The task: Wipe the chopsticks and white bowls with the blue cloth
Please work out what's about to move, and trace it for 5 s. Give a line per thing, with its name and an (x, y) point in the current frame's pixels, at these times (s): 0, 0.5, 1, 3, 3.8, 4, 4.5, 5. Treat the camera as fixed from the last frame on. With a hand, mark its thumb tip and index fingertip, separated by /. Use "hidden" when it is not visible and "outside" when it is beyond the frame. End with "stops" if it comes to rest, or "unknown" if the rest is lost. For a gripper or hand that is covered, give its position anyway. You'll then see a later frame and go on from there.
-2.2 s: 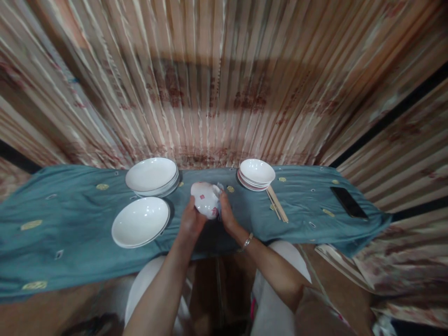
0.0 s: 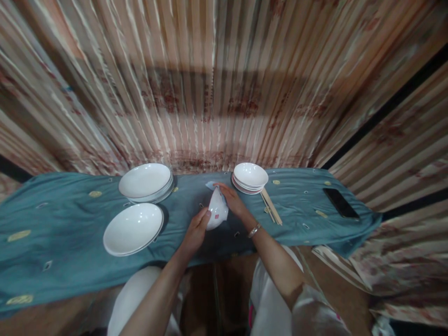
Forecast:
white bowl with red pattern: (217, 209) (210, 206) (204, 208) (207, 209) (212, 207) (211, 206) (201, 209) (200, 203)
blue cloth: (213, 187) (225, 202) hidden (208, 195) (225, 210) (224, 212) (220, 209) (216, 204)

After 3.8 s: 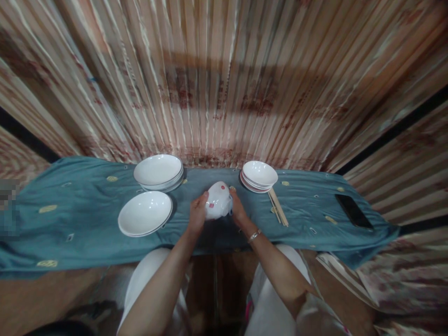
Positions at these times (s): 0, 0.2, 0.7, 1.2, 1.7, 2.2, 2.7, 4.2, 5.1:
white bowl with red pattern: (218, 201) (217, 200) (208, 201) (207, 195) (209, 192) (213, 201) (210, 201) (216, 202) (211, 205)
blue cloth: (230, 205) (229, 207) (226, 203) (223, 198) (208, 198) (218, 189) (223, 196) (226, 196) (229, 201)
left hand: (210, 192)/(213, 201) (208, 191)/(211, 198) (192, 191)/(198, 187) (193, 191)/(199, 186) (199, 192)/(205, 190) (209, 191)/(213, 195) (202, 189)/(206, 191) (208, 191)/(210, 194) (199, 193)/(202, 191)
right hand: (230, 189)/(222, 190) (228, 189)/(219, 192) (226, 193)/(220, 190) (216, 207)/(225, 190) (213, 214)/(201, 201) (219, 202)/(214, 189) (223, 203)/(222, 191) (234, 201)/(225, 192) (230, 207)/(224, 200)

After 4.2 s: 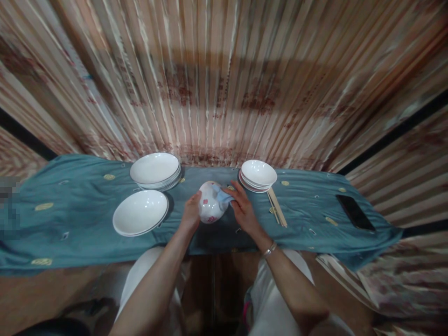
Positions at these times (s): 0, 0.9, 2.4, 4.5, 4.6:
white bowl with red pattern: (212, 202) (208, 204) (215, 200) (230, 212) (229, 211)
blue cloth: (223, 196) (227, 201) (228, 192) (243, 235) (243, 236)
right hand: (231, 201)/(222, 192) (227, 207)/(222, 200) (229, 191)/(225, 190) (242, 218)/(249, 233) (243, 218)/(250, 233)

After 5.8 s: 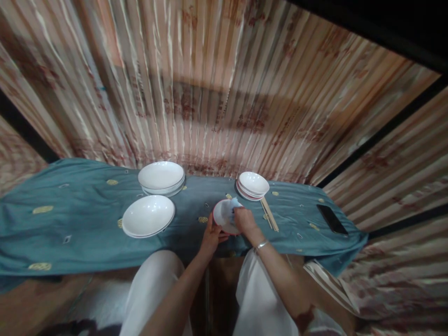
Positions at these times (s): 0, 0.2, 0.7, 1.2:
blue cloth: (234, 208) (228, 205) (222, 224) (235, 204)
right hand: (237, 214)/(233, 214) (230, 209)/(228, 207) (228, 229)/(226, 234) (239, 210)/(237, 210)

